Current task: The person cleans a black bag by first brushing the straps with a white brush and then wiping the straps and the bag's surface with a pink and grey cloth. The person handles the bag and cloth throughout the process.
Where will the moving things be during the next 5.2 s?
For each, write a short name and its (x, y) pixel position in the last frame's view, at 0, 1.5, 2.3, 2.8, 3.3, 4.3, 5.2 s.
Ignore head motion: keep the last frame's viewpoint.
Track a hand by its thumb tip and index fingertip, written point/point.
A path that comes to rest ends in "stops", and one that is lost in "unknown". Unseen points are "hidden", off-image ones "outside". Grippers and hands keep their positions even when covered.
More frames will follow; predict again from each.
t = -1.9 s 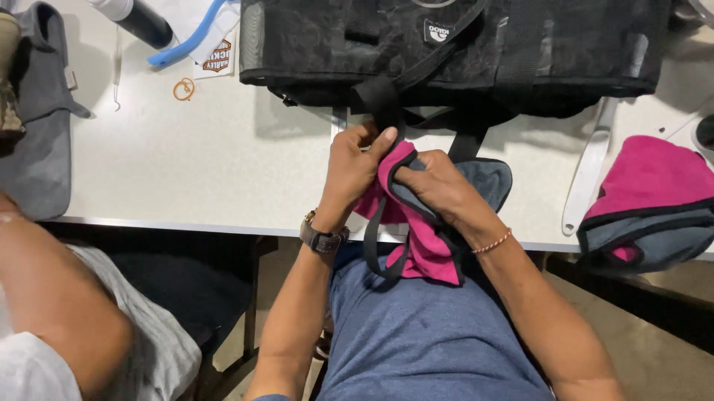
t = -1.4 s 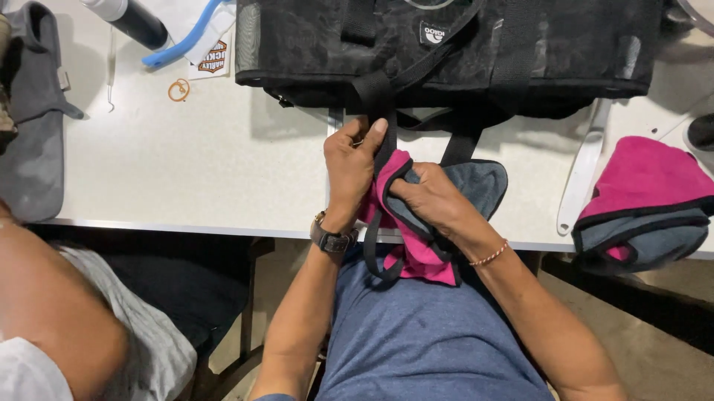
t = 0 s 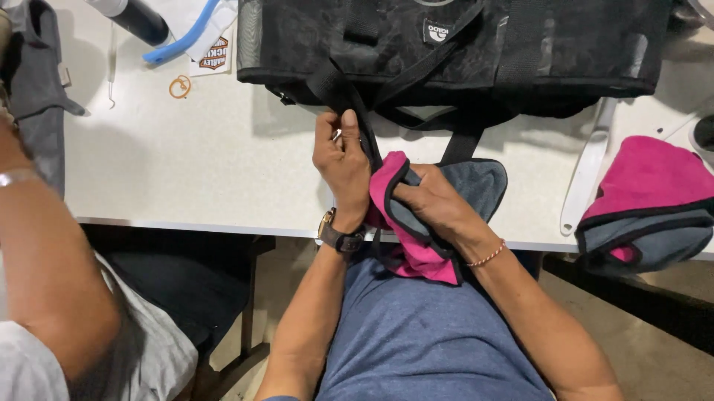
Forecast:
pink and grey cloth: (424, 217) (423, 217) (434, 217) (503, 182) (459, 194) (462, 194) (557, 192)
left hand: (344, 114)/(351, 122) (349, 115)/(356, 129) (412, 171)/(412, 171) (370, 153)/(380, 167) (368, 154)/(383, 163) (401, 181)/(398, 183) (448, 208)/(445, 193)
right hand: (374, 180)/(396, 202) (379, 210)/(392, 214) (417, 189)/(427, 203) (531, 155)/(521, 172) (423, 218)/(425, 211) (432, 191)/(438, 199) (555, 175)/(545, 185)

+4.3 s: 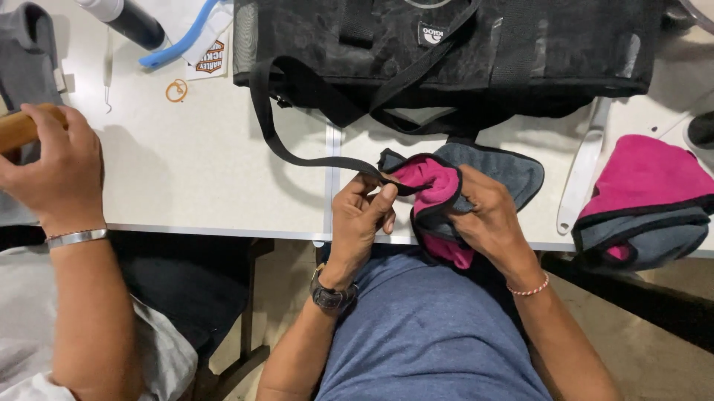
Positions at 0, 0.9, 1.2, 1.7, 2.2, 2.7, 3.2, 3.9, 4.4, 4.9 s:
black mesh Hard Rock bag: (444, 39) (444, 42) (442, 41) (442, 26) stops
pink and grey cloth: (457, 195) (553, 192) (516, 212) (483, 202) (468, 204) (465, 187) (473, 171) (480, 182) stops
left hand: (397, 182)/(394, 184) (445, 209)/(441, 194) (418, 174)/(427, 169) (464, 208)/(473, 189) (457, 198)/(466, 180) (465, 216)/(478, 193) (474, 233)/(490, 211) (425, 113)/(414, 72) (419, 181)/(411, 175) (449, 308)/(458, 290)
right hand: (428, 192)/(434, 200) (550, 175)/(541, 185) (527, 190)/(507, 193) (479, 176)/(475, 210) (470, 173)/(459, 183) (473, 136)/(462, 150) (494, 130)/(482, 144) (526, 145)/(533, 176) (532, 145)/(537, 180) (532, 146)/(541, 180)

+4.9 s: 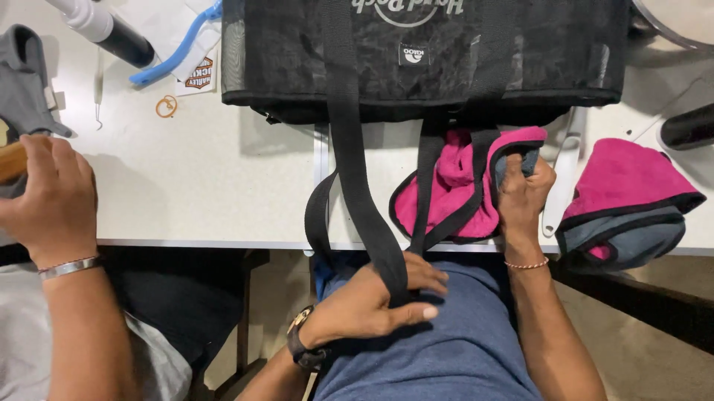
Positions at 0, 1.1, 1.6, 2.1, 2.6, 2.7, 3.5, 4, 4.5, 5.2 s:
pink and grey cloth: (466, 185) (473, 186) (502, 187) (529, 183) (478, 165) (478, 164) (481, 184) (475, 201) (475, 201) (480, 197)
left hand: (434, 312)/(444, 294) (445, 153)/(425, 127) (444, 147)/(436, 144) (454, 167)/(453, 129) (470, 175)/(464, 116) (470, 174)/(461, 115) (450, 171)/(437, 122) (450, 139)/(440, 112) (443, 104)/(440, 78) (444, 241)/(461, 216)
right hand: (512, 152)/(523, 185) (520, 157)/(510, 186) (554, 181)/(556, 184) (530, 176)/(509, 184) (462, 144)/(470, 161) (460, 147)/(468, 163) (467, 165)/(470, 186) (438, 199)/(445, 219) (433, 224)/(440, 228) (500, 178)/(505, 217)

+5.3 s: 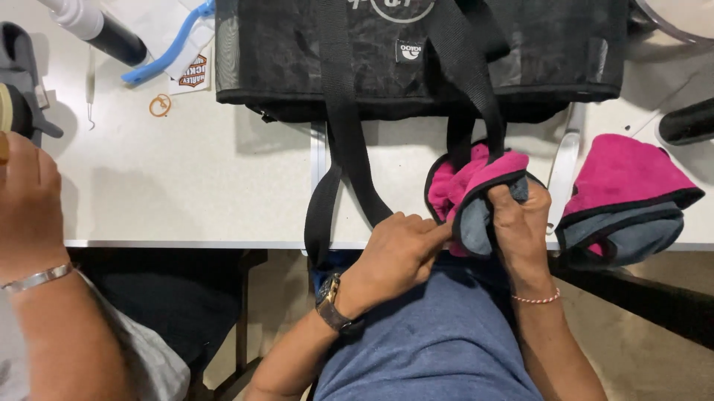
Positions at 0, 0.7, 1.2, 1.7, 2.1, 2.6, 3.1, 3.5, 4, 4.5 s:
black mesh Hard Rock bag: (419, 42) (418, 44) (417, 46) (414, 47) (415, 43) (417, 48) (416, 48) (431, 44) (444, 43) (444, 42)
pink and grey cloth: (477, 194) (487, 160) (489, 164) (533, 172) (479, 190) (461, 192) (452, 171) (435, 156) (439, 149) (437, 149)
left hand: (436, 246)/(455, 229) (375, 283)/(396, 270) (395, 260)/(398, 240) (400, 252)/(412, 236) (416, 219)/(422, 189) (439, 231)/(433, 255) (440, 272)/(411, 280) (482, 345)/(434, 335) (474, 306)/(433, 306) (354, 216)/(375, 194)
right hand: (488, 172)/(498, 213) (518, 118)/(529, 151) (524, 128)/(523, 156) (585, 154)/(559, 183) (498, 186)/(470, 216) (459, 175)/(450, 202) (454, 131)/(450, 149) (445, 125)/(443, 140) (434, 112)/(435, 123) (435, 139)/(436, 142)

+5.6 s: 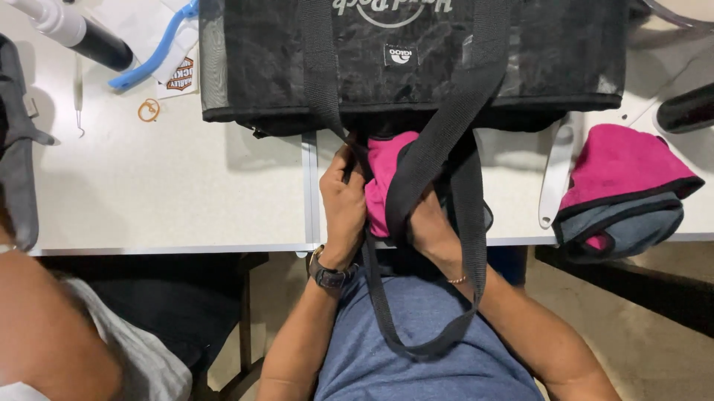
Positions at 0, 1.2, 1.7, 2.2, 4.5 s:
pink and grey cloth: (396, 184) (373, 194) (213, 188) (191, 242) (412, 39)
left hand: (363, 157)/(364, 135) (329, 177)/(332, 161) (139, 247)/(76, 218) (34, 293)/(64, 330) (364, 150)/(400, 115)
right hand: (361, 211)/(366, 199) (397, 217)/(390, 200) (484, 245)/(475, 231) (615, 227)/(596, 227) (403, 3)/outside

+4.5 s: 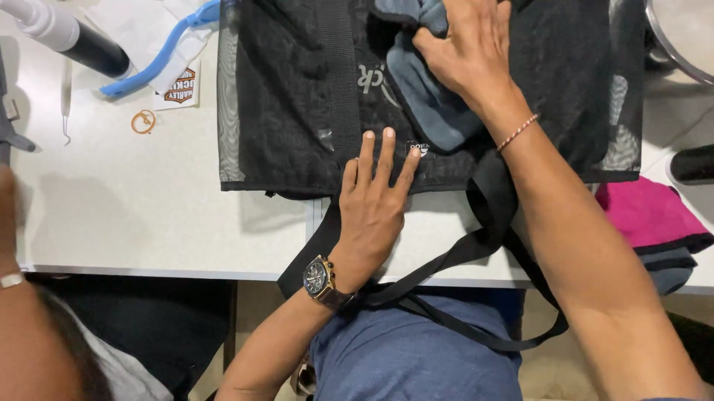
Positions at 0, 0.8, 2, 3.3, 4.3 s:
pink and grey cloth: (433, 69) (378, 79) (413, 147) (471, 204) (452, 197)
left hand: (375, 180)/(417, 149) (371, 194)/(369, 148) (369, 190)/(371, 162) (374, 142)/(360, 146) (370, 145)/(370, 146)
right hand: (426, 32)/outside (348, 82)/(341, 43) (396, 169)/(405, 145) (475, 255)/(476, 201) (449, 192)/(470, 170)

